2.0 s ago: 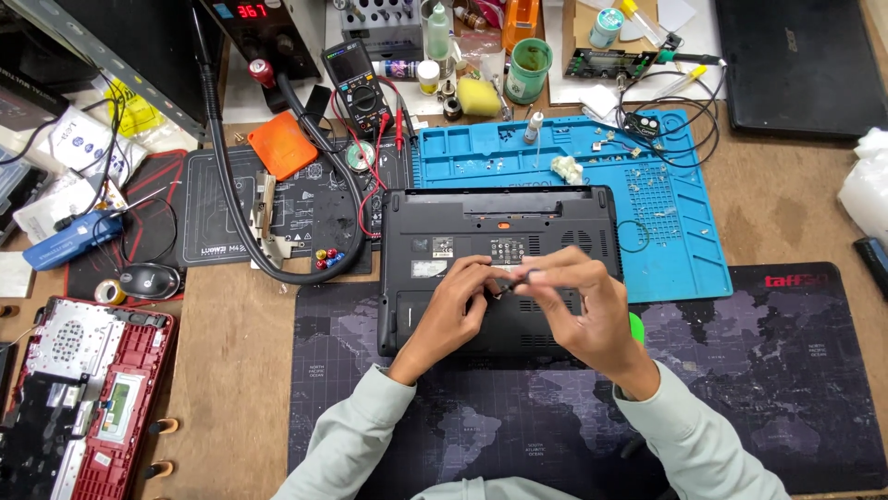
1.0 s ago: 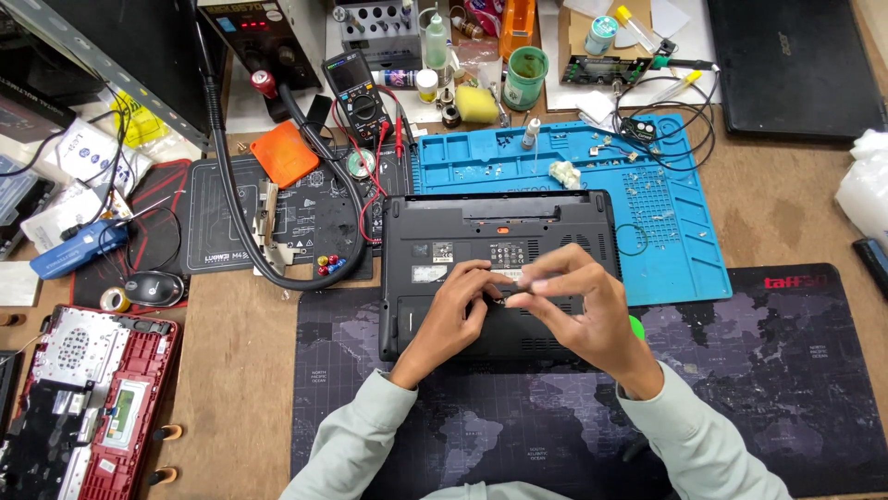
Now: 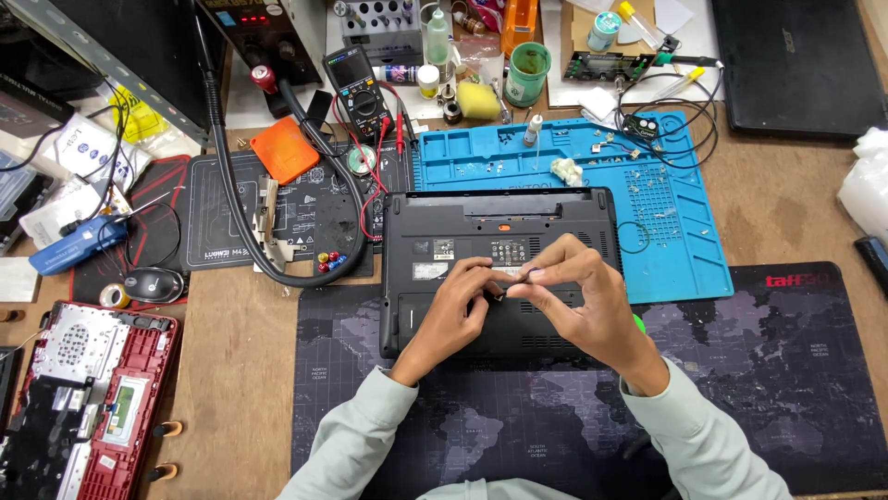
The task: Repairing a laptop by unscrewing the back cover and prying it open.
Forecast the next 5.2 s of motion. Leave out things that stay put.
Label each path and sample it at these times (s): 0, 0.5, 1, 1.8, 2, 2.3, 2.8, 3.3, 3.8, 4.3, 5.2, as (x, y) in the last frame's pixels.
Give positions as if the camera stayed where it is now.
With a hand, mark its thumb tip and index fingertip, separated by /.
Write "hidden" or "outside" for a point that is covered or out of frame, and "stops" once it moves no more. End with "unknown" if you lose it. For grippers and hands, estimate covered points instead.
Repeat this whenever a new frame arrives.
dark blue precision screwdriver: (513, 283) (516, 283) (511, 285) (511, 205) (529, 199) (530, 198) (533, 196) (535, 196) (536, 196) (547, 184) (583, 214)
left hand: (479, 297)/(513, 279) (479, 296)/(513, 281) (478, 294)/(507, 282) (476, 266)/(498, 258) (453, 215)/(463, 208) (418, 152)/(417, 143) (422, 154)/(422, 143) (422, 153)/(425, 147) (417, 144)/(421, 143) (422, 144)/(425, 141) (475, 238)/(474, 233)
right hand: (520, 287)/(536, 278) (520, 283)/(535, 273) (516, 287)/(522, 280) (521, 211)/(498, 192) (519, 205)/(501, 191) (512, 208)/(506, 190) (510, 211)/(508, 189) (513, 208)/(512, 189) (516, 207)/(513, 189) (539, 185)/(527, 167) (565, 204)/(564, 192)

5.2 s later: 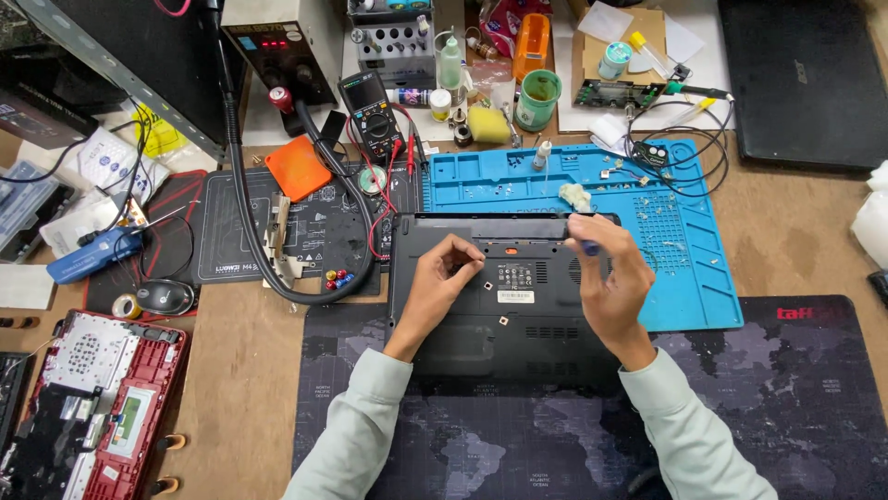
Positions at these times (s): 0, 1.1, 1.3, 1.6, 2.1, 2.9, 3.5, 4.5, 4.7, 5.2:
dark blue precision screwdriver: (588, 247) (556, 217) (564, 198) (592, 168) (563, 173) (528, 175) (529, 177) (529, 184) (525, 188) (593, 240)
left hand: (481, 263)/(480, 258) (491, 267)/(478, 231) (488, 258)/(484, 232) (491, 213)/(498, 204) (503, 206)/(509, 209) (502, 208)/(508, 211) (501, 209)/(508, 212) (503, 213)/(507, 213) (503, 213)/(507, 213) (510, 214)/(504, 220)
right hand: (571, 236)/(569, 224) (567, 219)/(607, 188) (578, 197)/(612, 169) (604, 162)/(638, 133) (571, 170)/(594, 144) (534, 166)/(546, 147) (529, 161)/(552, 145) (535, 169)/(544, 157) (520, 178)/(531, 163) (608, 229)/(598, 223)

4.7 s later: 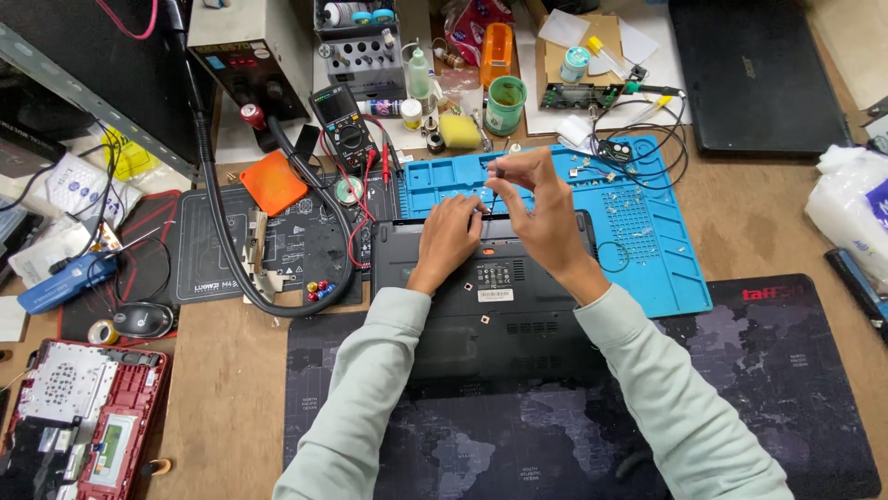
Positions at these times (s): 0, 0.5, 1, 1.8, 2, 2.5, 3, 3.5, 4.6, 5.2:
black laptop: (488, 300) (488, 300) (488, 300) (460, 300) (466, 304) stops
dark blue precision screwdriver: (495, 189) (563, 235) (634, 310) (625, 291) (621, 251) (609, 237) (596, 231) (598, 226) (551, 235) (559, 229)
left hand: (479, 215)/(483, 215) (486, 216)/(481, 222) (478, 208)/(475, 217) (418, 220)/(424, 225) (403, 240)/(408, 239) (406, 253)/(404, 257) (412, 181)/(411, 179) (420, 170)/(417, 172) (470, 245)/(469, 235) (472, 245)/(470, 237)
right hand: (490, 180)/(499, 165) (575, 223)/(567, 219) (595, 315)/(606, 295) (584, 306)/(591, 289) (579, 260)/(585, 248) (571, 245)/(575, 230) (586, 226)/(589, 210) (594, 232)/(593, 219) (566, 233)/(577, 224) (577, 224)/(585, 216)

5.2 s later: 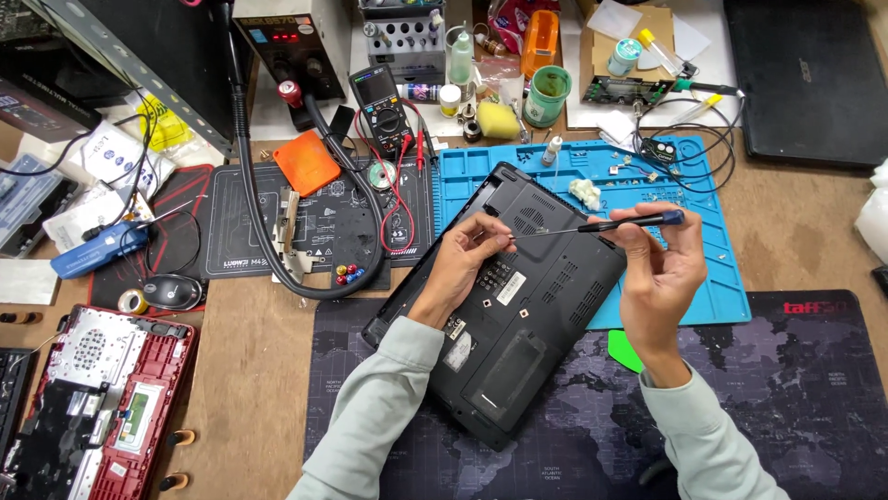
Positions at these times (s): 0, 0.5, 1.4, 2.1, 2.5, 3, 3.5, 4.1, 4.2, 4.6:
dark blue precision screwdriver: (610, 224) (632, 228) (607, 223) (611, 221) (624, 221) stops
left hand: (510, 236)/(508, 228) (551, 268)/(539, 220) (566, 293)/(566, 254) stops
right hand: (631, 220)/(640, 212) (650, 226)/(700, 200) (612, 225)/(632, 210) (611, 219)/(635, 209) (613, 222)/(647, 211) (632, 210)/(642, 200) (622, 219)/(653, 212) (629, 208)/(643, 196) (627, 209)/(643, 199) (612, 220)/(645, 197)

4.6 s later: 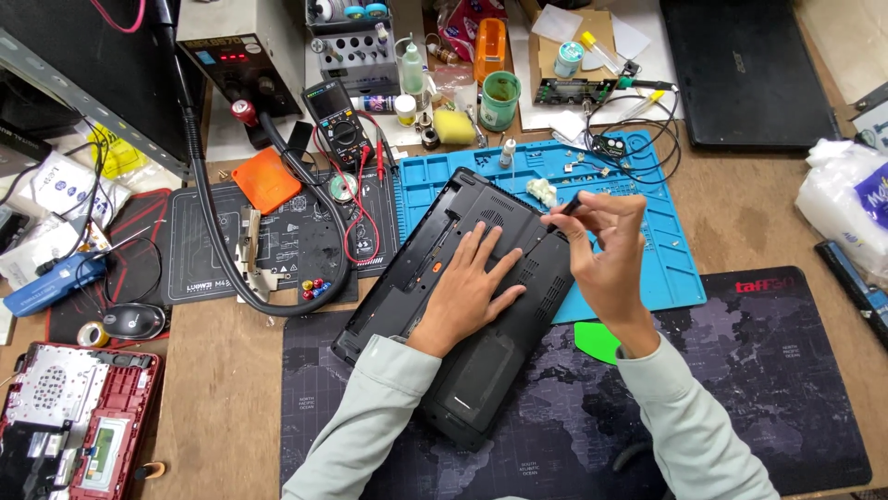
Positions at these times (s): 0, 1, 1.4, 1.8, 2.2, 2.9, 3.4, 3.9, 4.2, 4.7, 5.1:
black laptop: (466, 303) (466, 303) (466, 303) (466, 303) (466, 303) (466, 303) (466, 303) (466, 303) (464, 298) (484, 313) (511, 312)
dark blue precision screwdriver: (563, 214) (510, 202) (391, 11) outside outside hidden hidden hidden hidden hidden hidden
left hand: (525, 287)/(519, 250) (431, 227)/(432, 189) (418, 214)/(426, 191) (414, 209)/(423, 190) (413, 208)/(422, 189) (410, 205)/(421, 188) (415, 209)/(420, 185) (384, 272)/(375, 246) (388, 334)/(355, 305) (401, 322)/(376, 292) (433, 268)/(425, 234)
right hand: (559, 216)/(585, 192) (512, 183)/(518, 161) (376, 5)/outside outside outside (333, 38)/(331, 40) (411, 147)/(409, 111) (518, 230)/(536, 203) (512, 227)/(536, 208) (552, 254)/(578, 244) (597, 299)/(630, 306)

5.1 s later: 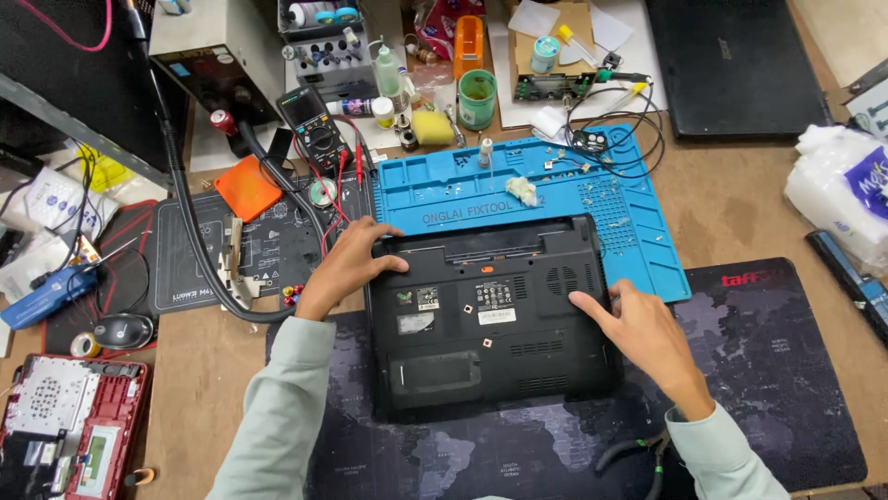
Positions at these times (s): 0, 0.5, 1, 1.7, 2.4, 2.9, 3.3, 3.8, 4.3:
long black laptop battery: (852, 282) (852, 282) (852, 282) (887, 315) (821, 304) (660, 250) (526, 237) (468, 246) (439, 176)
left hand: (409, 272)/(402, 238) (431, 268)/(410, 239) (637, 316)/(651, 274) (691, 341)/(736, 304) (721, 301)/(761, 271) (647, 247)/(641, 239) (487, 240)/(471, 224) (429, 258)/(422, 230) (387, 225)/(387, 213)
right hand: (572, 300)/(609, 305) (580, 302)/(610, 305) (671, 313)/(678, 297) (851, 306)/(887, 275) (793, 296)/(810, 273) (651, 268)/(660, 238) (563, 258)/(565, 209) (501, 263)/(500, 223) (466, 276)/(468, 243)

